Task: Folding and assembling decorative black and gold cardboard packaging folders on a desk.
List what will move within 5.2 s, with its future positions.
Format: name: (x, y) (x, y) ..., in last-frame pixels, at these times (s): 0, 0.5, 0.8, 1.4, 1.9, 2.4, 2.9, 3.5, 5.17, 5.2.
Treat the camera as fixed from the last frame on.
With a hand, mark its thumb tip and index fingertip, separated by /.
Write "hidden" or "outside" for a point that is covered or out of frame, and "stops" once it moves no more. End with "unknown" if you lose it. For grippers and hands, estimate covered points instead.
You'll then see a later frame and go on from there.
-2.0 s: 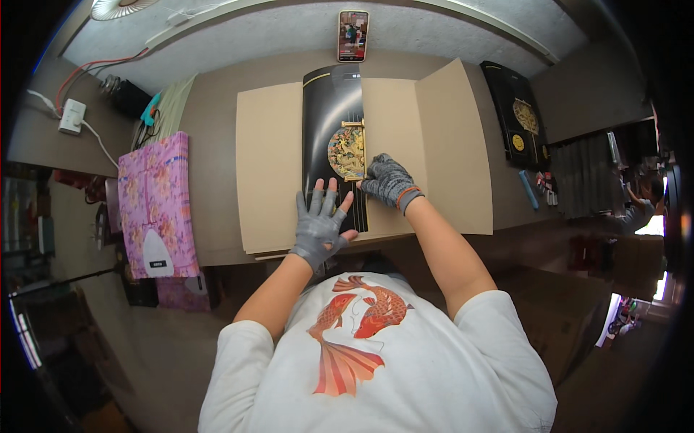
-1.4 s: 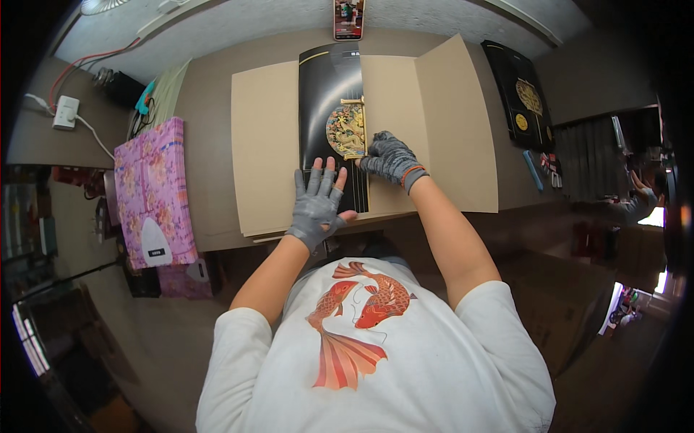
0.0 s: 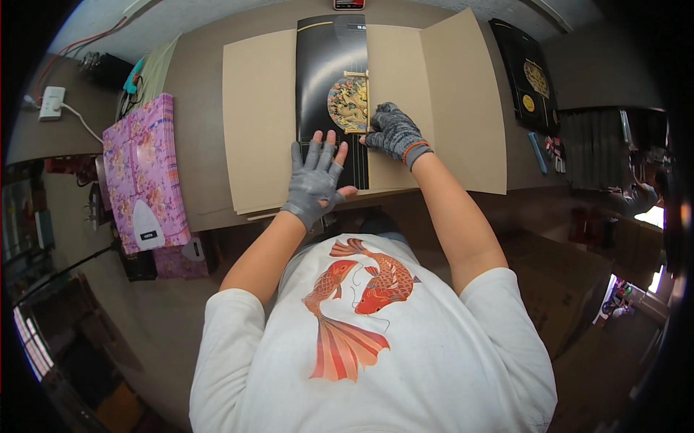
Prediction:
left hand: (351, 192)/(344, 142) (365, 203)/(352, 160) (365, 208)/(352, 160) (359, 204)/(360, 167) (359, 205)/(360, 168) (361, 204)/(359, 167) (364, 208)/(362, 172) (380, 212)/(364, 168) (353, 165)/(344, 102) (357, 165)/(344, 102)
right hand: (362, 142)/(376, 131) (365, 143)/(376, 131) (366, 146)/(379, 134) (361, 144)/(377, 132) (362, 146)/(378, 134) (364, 145)/(378, 131) (286, 144)/(264, 136) (281, 25)/(281, 10) (360, 168)/(363, 112) (360, 168)/(362, 112)

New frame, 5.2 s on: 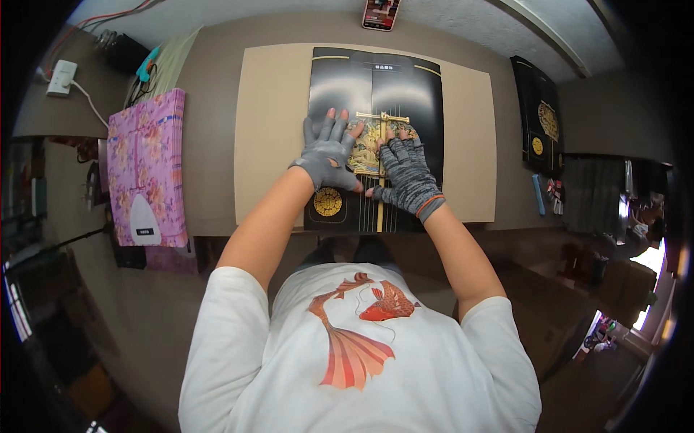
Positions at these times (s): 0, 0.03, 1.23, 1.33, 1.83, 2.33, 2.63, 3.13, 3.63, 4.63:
left hand: (358, 192)/(355, 126) (361, 192)/(356, 127) (371, 177)/(367, 128) (370, 177)/(367, 128) (365, 189)/(363, 137) (364, 182)/(363, 132) (358, 179)/(360, 130) (364, 188)/(361, 138) (365, 182)/(360, 132) (349, 237)/(345, 196)
right hand: (364, 196)/(374, 139) (364, 196)/(373, 140) (375, 192)/(389, 137) (376, 192)/(389, 137) (400, 63)/(417, 36) (396, 259)/(395, 222) (422, 216)/(427, 187) (408, 59)/(422, 40) (406, 197)/(411, 159) (431, 219)/(428, 218)

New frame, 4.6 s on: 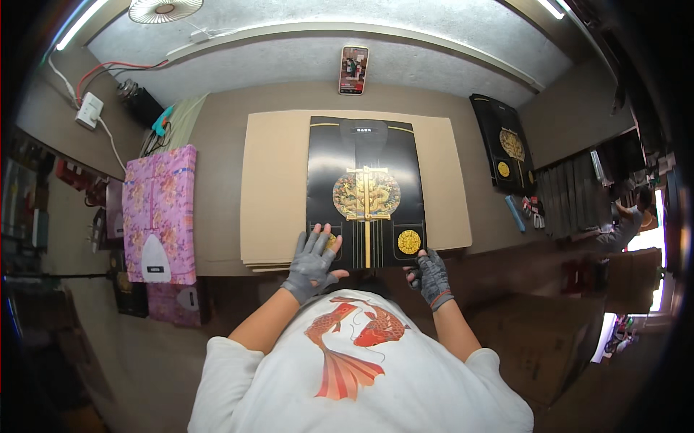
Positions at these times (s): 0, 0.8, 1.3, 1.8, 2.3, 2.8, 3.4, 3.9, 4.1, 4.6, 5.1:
black and gold cardboard folder: (365, 193) (449, 175) (505, 150) (509, 146) stops
black and gold cardboard folder: (276, 188) (276, 188) (276, 188) (276, 188) (361, 184) (355, 179) (365, 183) (383, 184) stops
left hand: (345, 274)/(339, 237) (408, 238)/(402, 254) (418, 218)/(415, 224) (364, 229)/(360, 228) (257, 236)/(230, 223) (241, 217)/(231, 211) (270, 220)/(261, 178) (346, 234)/(347, 173) (344, 235)/(346, 174) stops
right hand: (418, 253)/(415, 254) (448, 237)/(446, 243) (505, 197)/(502, 199) (498, 188)/(495, 188) (453, 211)/(464, 196) (454, 216)/(472, 199) (457, 204)/(459, 191) (458, 197)/(457, 188) (455, 200)/(455, 193) stops

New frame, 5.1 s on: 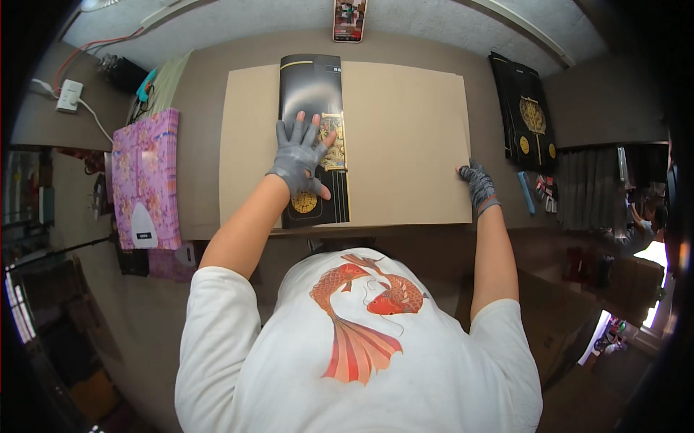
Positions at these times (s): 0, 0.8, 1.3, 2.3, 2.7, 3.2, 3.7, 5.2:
black and gold cardboard folder: (370, 143) (369, 145) (369, 142) (367, 143) (367, 142) (367, 142) (366, 141) (333, 145)

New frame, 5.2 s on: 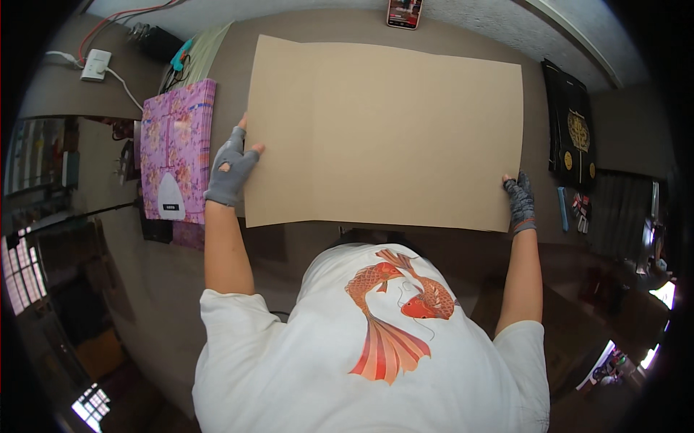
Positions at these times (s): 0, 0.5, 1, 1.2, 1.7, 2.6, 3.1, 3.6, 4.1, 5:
black and gold cardboard folder: (385, 137) (402, 140) (405, 141) (404, 140) (407, 137) (387, 140) stops
left hand: (256, 145)/(246, 112) (357, 172)/(342, 108) (363, 195)/(367, 120) (361, 196)/(367, 121) unknown
right hand: (501, 174)/(509, 168) (502, 174)/(512, 165) (500, 173)/(510, 165) (500, 172)/(509, 164) (502, 172)/(510, 162) (387, 164)/(401, 126) (390, 136)/(403, 96) (385, 138)/(401, 97) (395, 119)/(405, 91) (392, 117)/(408, 77)

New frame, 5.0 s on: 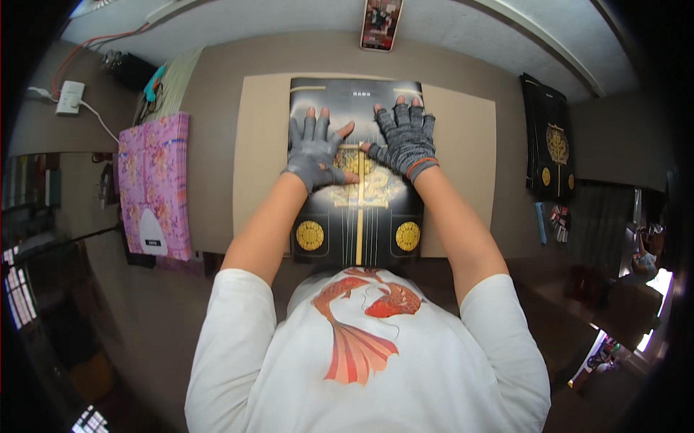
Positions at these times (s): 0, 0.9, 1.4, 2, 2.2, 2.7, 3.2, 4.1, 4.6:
left hand: (356, 181)/(348, 123) (349, 188)/(348, 125) (351, 186)/(353, 124) (348, 183)/(350, 133) (343, 179)/(345, 129) (347, 182)/(347, 122) (334, 107)/(323, 64) (358, 226)/(335, 172) (353, 216)/(348, 175)

